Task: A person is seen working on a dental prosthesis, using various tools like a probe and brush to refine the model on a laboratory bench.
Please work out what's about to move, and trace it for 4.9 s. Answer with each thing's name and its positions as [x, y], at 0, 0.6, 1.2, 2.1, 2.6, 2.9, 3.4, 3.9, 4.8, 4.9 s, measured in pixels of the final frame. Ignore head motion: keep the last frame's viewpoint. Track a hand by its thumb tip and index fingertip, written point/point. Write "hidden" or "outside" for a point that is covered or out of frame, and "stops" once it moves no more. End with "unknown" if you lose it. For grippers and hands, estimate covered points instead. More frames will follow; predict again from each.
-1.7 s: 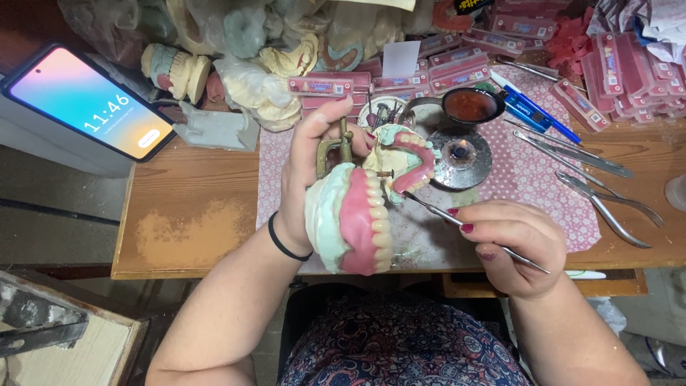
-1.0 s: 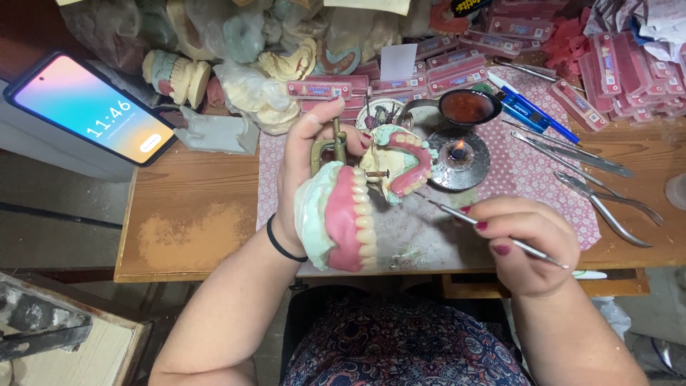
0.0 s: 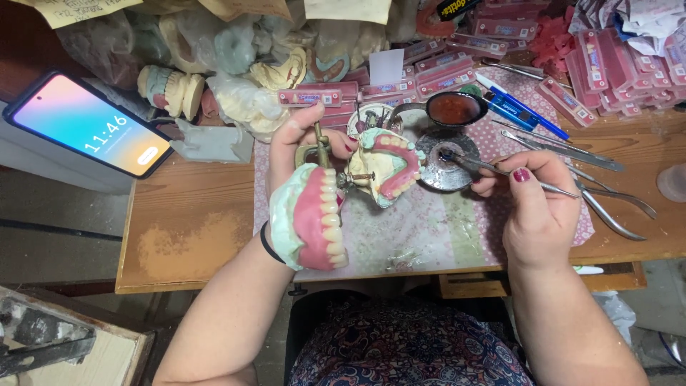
dental articulator with upper and lower denture models: [338, 191] [340, 197] [336, 196] [334, 195] [337, 194] [346, 198] [350, 204] [358, 217] stops
slim metal wax spatula: [509, 175] [489, 232] [494, 235] [481, 236] [498, 232] [512, 172] [513, 172] [460, 217] [452, 228] [452, 227]
left hand: [328, 153]/[312, 111] [338, 164]/[319, 117] [330, 158]/[314, 115] [332, 159]/[313, 115] [329, 155]/[314, 115] [351, 176]/[322, 119] [356, 189]/[327, 125] [372, 222]/[341, 135] [372, 228]/[348, 140] [372, 227]/[346, 139]
right hand: [515, 169]/[506, 167] [503, 244]/[481, 230] [504, 245]/[485, 233] [493, 254]/[473, 235] [511, 248]/[488, 230] [526, 163]/[510, 163] [523, 165]/[510, 164] [462, 229]/[444, 212] [456, 242]/[432, 222] [454, 241]/[433, 221]

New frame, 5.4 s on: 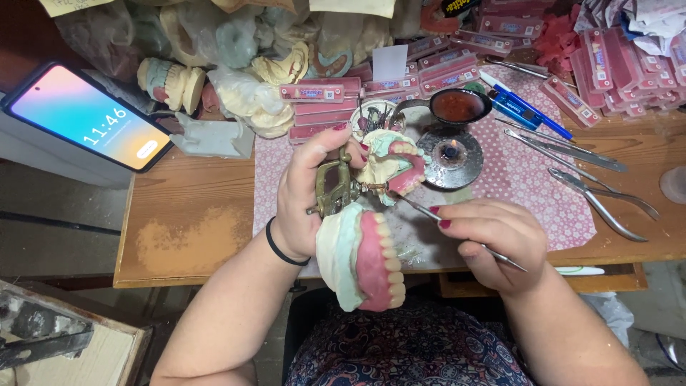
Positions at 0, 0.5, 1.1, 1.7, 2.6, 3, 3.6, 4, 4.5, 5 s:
dental articulator with upper and lower denture models: [362, 213] [358, 212] [352, 206] [329, 199] [331, 218] [340, 212] [334, 210] [334, 211] [337, 214] [342, 219]
slim metal wax spatula: [459, 231] [463, 222] [465, 236] [512, 175] [527, 171] [524, 170] [523, 179] [556, 203] [549, 167] [441, 217]
left hand: [373, 222]/[344, 134] [369, 219]/[338, 131] [362, 212]/[330, 124] [314, 178]/[307, 126] [323, 221]/[318, 177] [323, 215]/[301, 163] [316, 191]/[325, 209] [317, 192]/[321, 202] [319, 196]/[311, 175] [326, 191]/[315, 164]
right hand: [464, 248]/[444, 228] [465, 237]/[448, 218] [472, 250]/[451, 236] [521, 170]/[511, 170] [536, 164]/[525, 161] [536, 165]/[512, 160] [542, 170]/[527, 174] [550, 186]/[527, 188] [547, 160]/[536, 154] [407, 274]/[442, 239]

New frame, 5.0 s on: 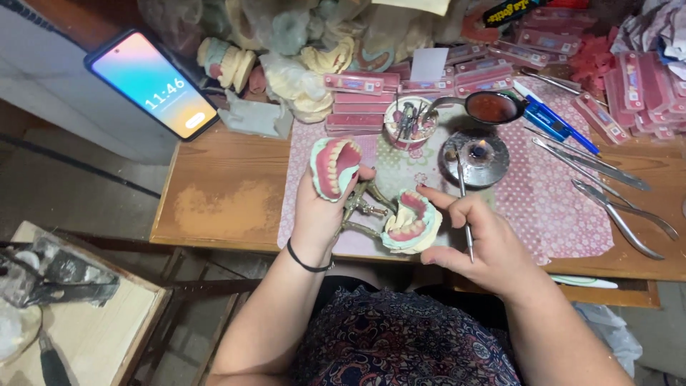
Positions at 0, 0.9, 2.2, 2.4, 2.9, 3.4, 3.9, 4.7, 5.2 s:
dental articulator with upper and lower denture models: [370, 198] [398, 215] [390, 206] [385, 202] [369, 186] [356, 176] [355, 177] [354, 175] [367, 171]
slim metal wax spatula: [464, 206] [472, 211] [457, 209] [453, 208] [453, 206] [573, 189] [536, 191] [543, 193] [543, 193]
left hand: [358, 170]/[351, 145] [403, 183]/[414, 171] [401, 175]/[411, 164] [400, 172]/[406, 160] [383, 159]/[380, 155] [363, 149]/[367, 143] [363, 156]/[364, 129] [363, 172]/[357, 132] [343, 166]/[328, 87]
right hand: [425, 257]/[463, 226] [412, 263]/[464, 240] [395, 251]/[446, 236] [390, 248]/[441, 235] [386, 259]/[428, 217] [567, 203]/[579, 202] [537, 198]/[535, 186] outside outside

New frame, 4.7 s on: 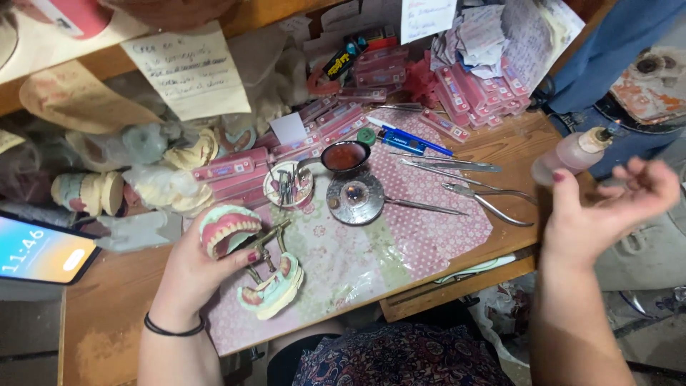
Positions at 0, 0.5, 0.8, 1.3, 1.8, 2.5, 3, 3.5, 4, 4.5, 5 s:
left hand: [258, 254]/[241, 216] [226, 265]/[184, 197] [161, 278]/[156, 231] [127, 284]/[167, 237] [131, 284]/[180, 240] [138, 281]/[185, 242] stops
right hand: [563, 176]/[649, 166] [546, 166]/[611, 139] [489, 173]/[500, 169] [480, 99]/[463, 76] [469, 96]/[497, 82] [478, 115]/[515, 96] [476, 115]/[513, 119] [484, 111]/[506, 118] [499, 153]/[499, 163] [494, 155]/[511, 174] [494, 153]/[514, 174]

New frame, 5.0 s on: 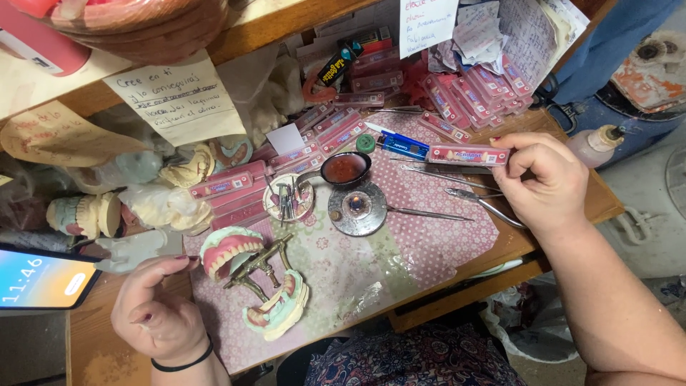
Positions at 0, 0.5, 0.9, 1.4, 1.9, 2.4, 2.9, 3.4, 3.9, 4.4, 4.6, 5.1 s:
pink plastic case of denture teeth: [468, 155] [468, 157] [464, 147] [474, 127] [476, 139] [476, 166] [435, 255] [417, 261] [422, 256] [421, 255] [419, 253] [414, 264]
left hand: [134, 317]/[185, 265] [134, 317]/[184, 266] [136, 318]/[185, 265] [132, 318]/[186, 265] [133, 319]/[184, 266] [133, 320]/[184, 265] [133, 324]/[182, 265] [405, 285]/[405, 262] [411, 264]/[402, 258] [421, 268]/[410, 244] [416, 263]/[412, 233] [419, 264]/[408, 221]
right hand: [497, 157]/[518, 179] [495, 160]/[518, 182] [483, 163]/[496, 161] [488, 149]/[500, 144] [501, 152]/[510, 147] [498, 173]/[513, 161] [456, 263]/[463, 259] [438, 265]/[439, 246] [442, 254]/[432, 240] [445, 234]/[440, 231] [440, 230]/[440, 228] [430, 266]/[424, 252]

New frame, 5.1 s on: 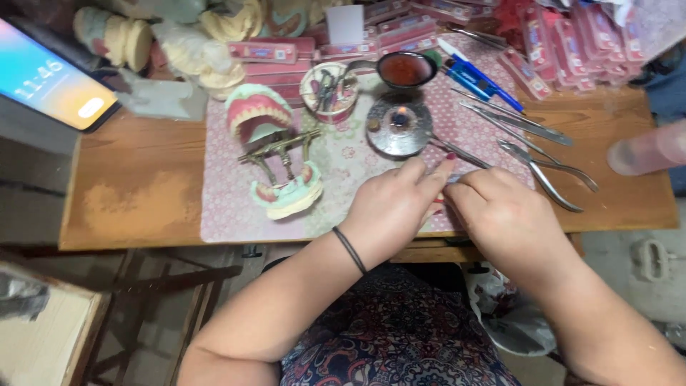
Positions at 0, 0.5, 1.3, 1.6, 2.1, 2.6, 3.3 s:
pink plastic case of denture teeth: [439, 203] [442, 198] [441, 199] [441, 195] [453, 195] [443, 204] hidden
small artificial tooth: hidden hidden hidden [448, 193] [482, 180] [458, 175] [273, 186]
left hand: [443, 205]/[450, 158] [440, 203]/[450, 158] [432, 199]/[450, 163] [440, 207]/[448, 161] [441, 202]/[442, 189] [432, 235]/[432, 218] [303, 218]/[269, 167]
right hand: [457, 208]/[456, 192] [463, 200]/[461, 189] [454, 193]/[463, 190] [456, 186]/[468, 189] [494, 185]/[489, 182] [471, 178]/[460, 173] [281, 188]/[277, 177]

